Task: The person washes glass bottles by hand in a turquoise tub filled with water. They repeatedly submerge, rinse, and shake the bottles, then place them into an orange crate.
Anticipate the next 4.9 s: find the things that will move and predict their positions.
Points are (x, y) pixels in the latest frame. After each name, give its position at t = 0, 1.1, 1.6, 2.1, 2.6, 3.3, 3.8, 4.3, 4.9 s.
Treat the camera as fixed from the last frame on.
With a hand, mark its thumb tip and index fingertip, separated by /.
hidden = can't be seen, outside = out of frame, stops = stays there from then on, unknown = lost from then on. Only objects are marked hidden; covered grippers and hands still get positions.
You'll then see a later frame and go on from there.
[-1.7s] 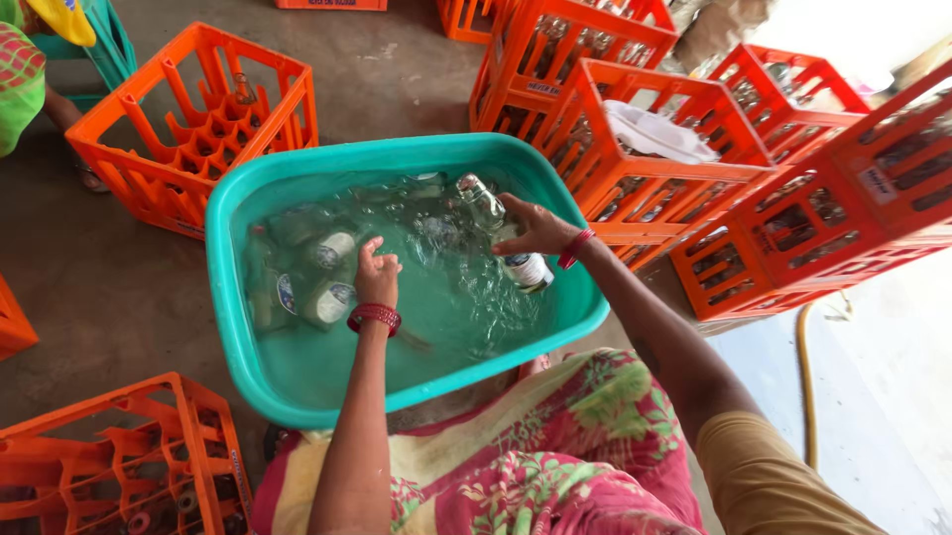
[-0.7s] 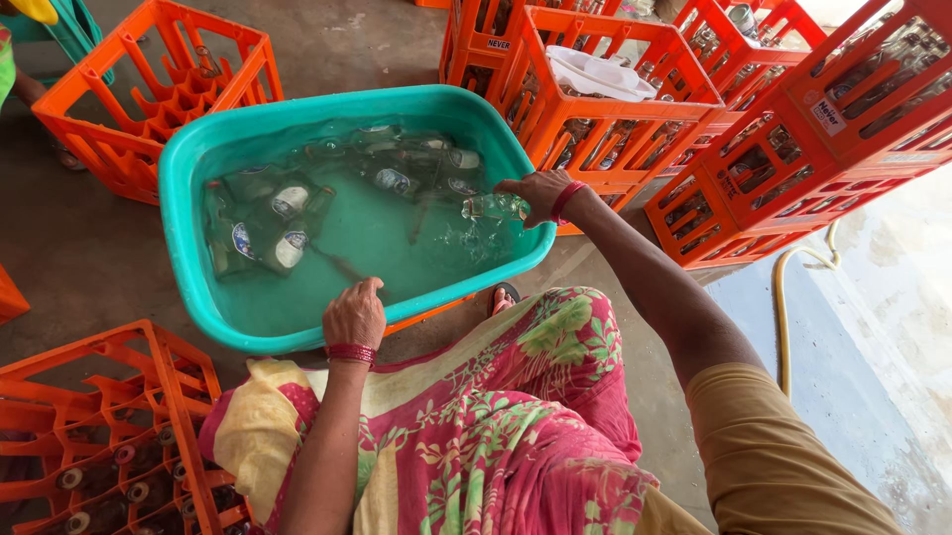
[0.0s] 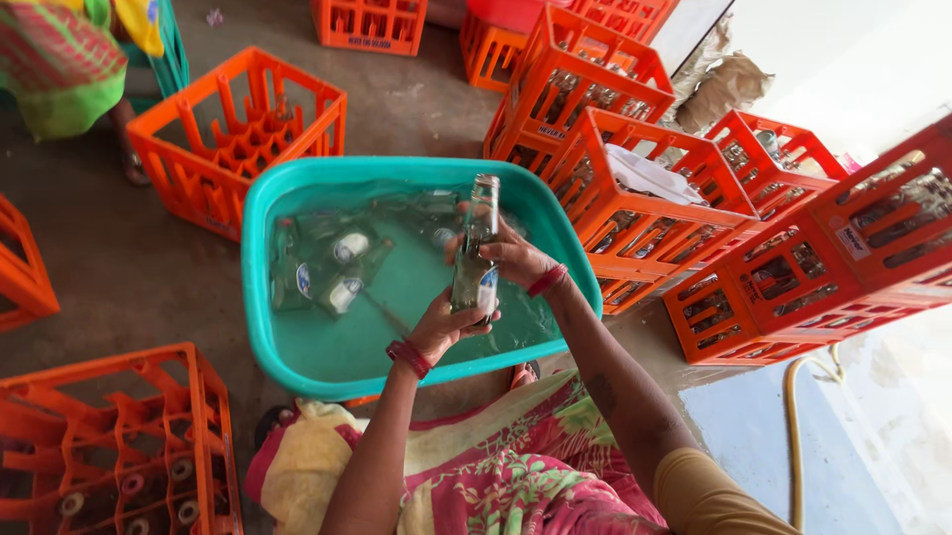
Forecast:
clear glass bottle with blue and white label: (478, 256) (521, 283) (532, 278) (535, 272) (539, 270) (537, 268) (537, 268) (533, 268) (525, 271)
left hand: (476, 310)/(480, 284) (418, 295)/(408, 274) (420, 296)/(411, 276) (420, 297)/(412, 277) (421, 297)/(413, 277) stops
right hand: (483, 251)/(465, 207) (498, 280)/(494, 259) (508, 273)/(507, 252) (509, 268)/(505, 250) (509, 267)/(510, 248) (506, 267)/(507, 250) (504, 270)/(512, 249) (497, 271)/(506, 249) (484, 280)/(494, 269)

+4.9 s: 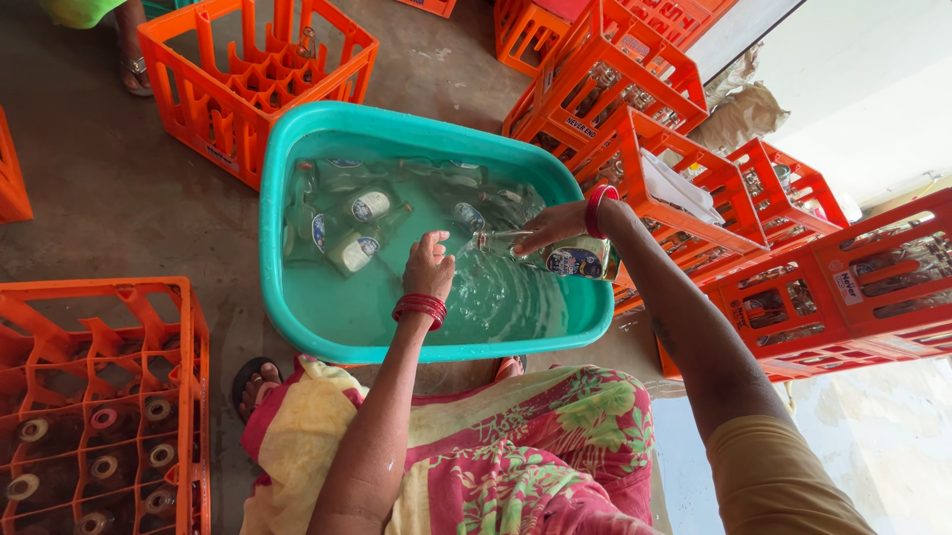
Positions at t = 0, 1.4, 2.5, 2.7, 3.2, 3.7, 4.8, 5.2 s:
clear glass bottle with blue and white label: (555, 253) (143, 337) hidden hidden hidden hidden hidden hidden
clear glass bottle with blue and white label: (363, 244) (363, 244) (363, 244) (363, 244) (384, 254) (398, 287) (416, 259) (421, 279)
left hand: (449, 256)/(444, 234) (112, 304)/(65, 289) outside (46, 354)/(31, 320) (365, 260)/(364, 236) (385, 293)/(377, 274) (416, 246)/(402, 226) (427, 252)/(416, 237)
right hand: (517, 253)/(520, 245) (449, 301)/(432, 268) (490, 331)/(480, 328) (498, 334)/(489, 331) (499, 344)/(498, 343) (434, 320)/(441, 297) (414, 282)/(430, 249) (419, 280)/(412, 263)

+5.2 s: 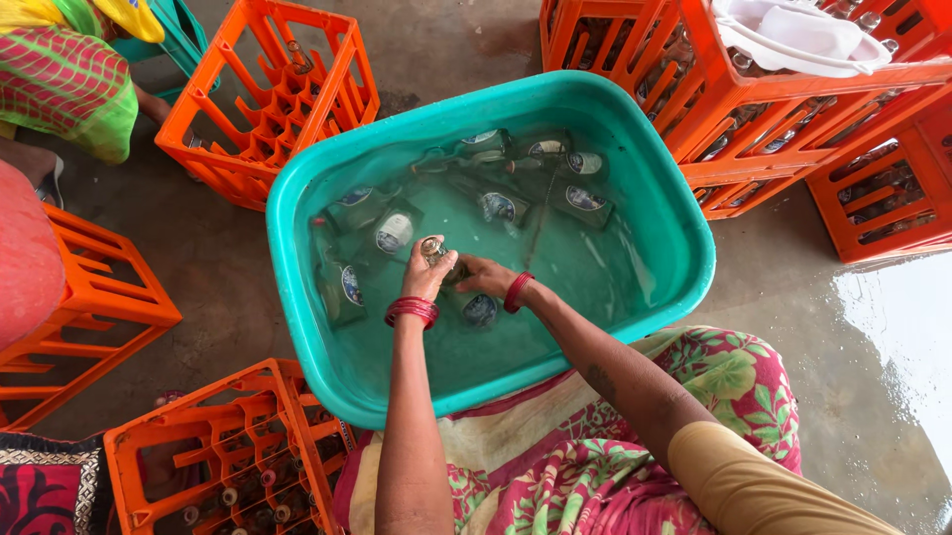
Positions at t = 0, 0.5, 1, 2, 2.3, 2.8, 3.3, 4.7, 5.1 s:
clear glass bottle with blue and white label: (458, 282) (443, 285) (436, 276) (513, 213) (508, 210) (491, 222) (478, 206) (413, 240) (412, 236)
bottle brush: (538, 223) (538, 223) (538, 223) hidden hidden hidden hidden hidden (452, 270)
left hand: (453, 253)/(439, 239) (436, 248)/(414, 248) (426, 248)/(407, 250) (445, 219)/(445, 205) (475, 221)/(442, 200) (470, 219)/(405, 198) (459, 221)/(380, 191) (380, 231)/(368, 235) (371, 236)/(363, 242)
right hand: (453, 289)/(443, 269) (443, 286)/(454, 267) (436, 296)/(447, 267) (578, 199)/(567, 179) (578, 192)/(569, 170) (534, 213)/(543, 182) (540, 206)/(530, 189) (436, 224)/(427, 185) (486, 268)/(474, 247)

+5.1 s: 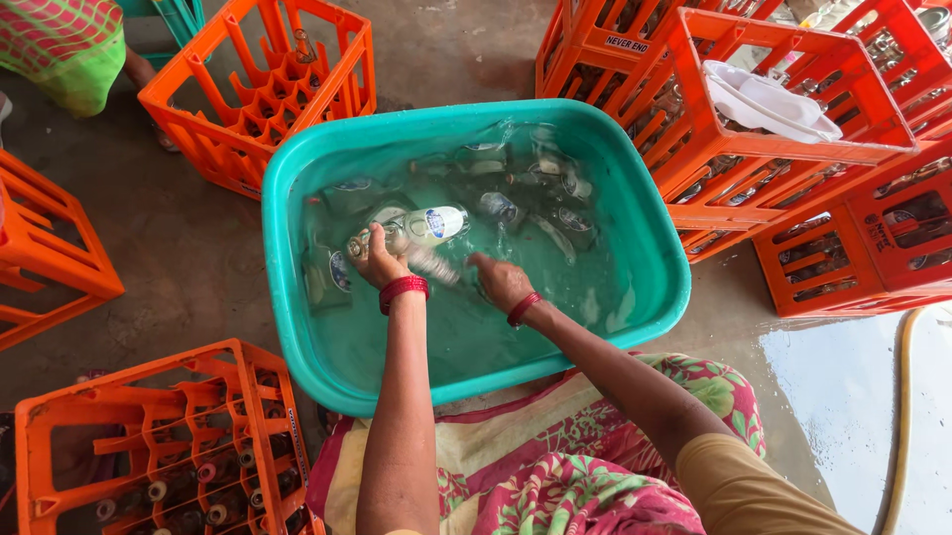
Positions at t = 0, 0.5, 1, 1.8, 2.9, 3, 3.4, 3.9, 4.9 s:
clear glass bottle with blue and white label: (411, 233) (411, 231) (401, 228) (401, 222) (413, 248) (408, 249) (402, 255) (472, 235) (524, 229)
bottle brush: (446, 272) (446, 269) (440, 270) (495, 261) (442, 226) (434, 230) (441, 279) (489, 299) hidden
left hand: (372, 226)/(360, 232) (367, 230)/(357, 229) (356, 235)/(353, 232) (352, 233)/(347, 225) (390, 223)/(372, 223) (390, 227)/(372, 226) (374, 232)/(362, 234) (399, 216)/(413, 210) (472, 233)/(469, 211)
right hand: (480, 274)/(471, 253) (480, 285)/(471, 272) (464, 285)/(456, 285) (520, 280)/(514, 270) (481, 249)/(465, 228) (467, 257)/(455, 234) (499, 299)/(459, 276) (521, 283)/(536, 213) (579, 258)/(582, 206)

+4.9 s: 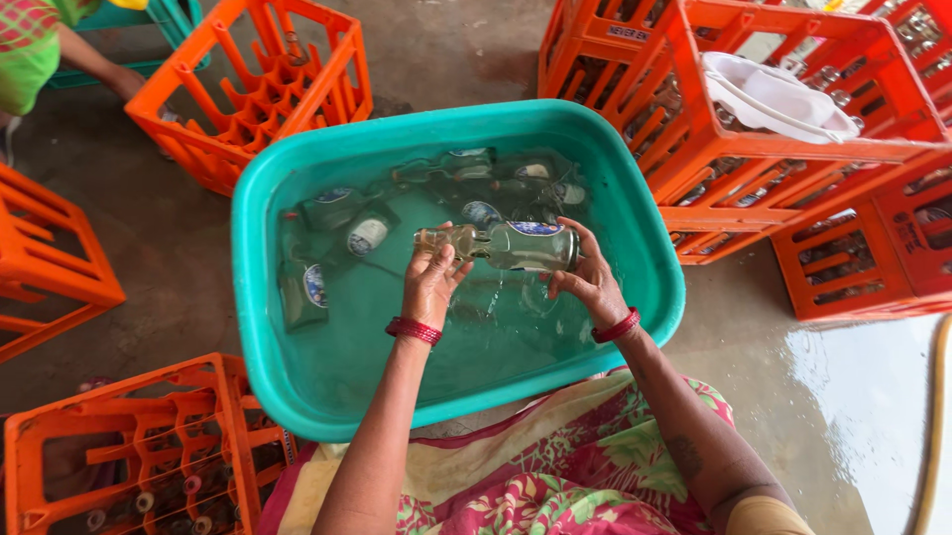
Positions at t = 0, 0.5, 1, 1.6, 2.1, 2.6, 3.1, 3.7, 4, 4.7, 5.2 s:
clear glass bottle with blue and white label: (500, 245) (507, 249) (515, 253) (517, 254) (525, 246) (528, 260) (514, 249) (519, 249) stops
left hand: (446, 250)/(445, 226) (453, 253)/(458, 239) (469, 252)/(463, 232) (462, 245)/(466, 233) (485, 255)/(481, 235) (518, 267)/(489, 224) (481, 254)/(460, 227) (480, 252)/(471, 234) (481, 252)/(471, 235) (483, 254)/(477, 238) (486, 255)/(479, 241)
right hand: (555, 275)/(560, 219) (568, 267)/(572, 234) (562, 285)/(571, 223) (564, 264)/(569, 229) (578, 256)/(579, 223) (584, 238)/(559, 248) (576, 246)/(562, 223) (580, 236)/(574, 221) (583, 237)/(577, 222) (589, 237)/(582, 227) (592, 236)/(582, 228)

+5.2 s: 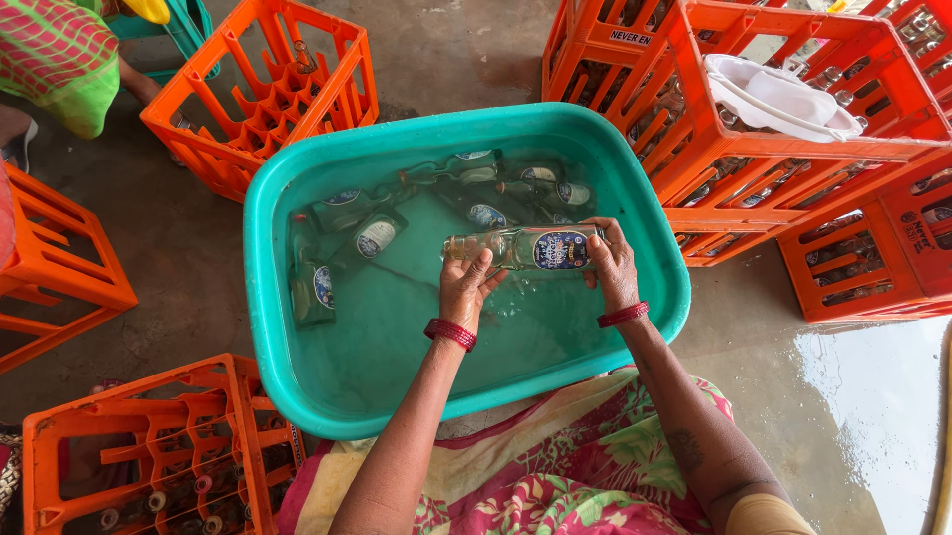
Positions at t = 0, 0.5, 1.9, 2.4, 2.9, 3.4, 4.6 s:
left hand: (486, 252)/(480, 239) (483, 250)/(481, 240) (462, 242)/(475, 237) (473, 246)/(487, 241) (476, 245)/(482, 237) (472, 244)/(477, 237) (469, 241)/(457, 214)
right hand: (593, 234)/(583, 227) (599, 229)/(587, 228) (584, 256)/(589, 209) (602, 250)/(602, 215) (606, 244)/(604, 213) (593, 257)/(597, 202) (577, 239)/(564, 218)

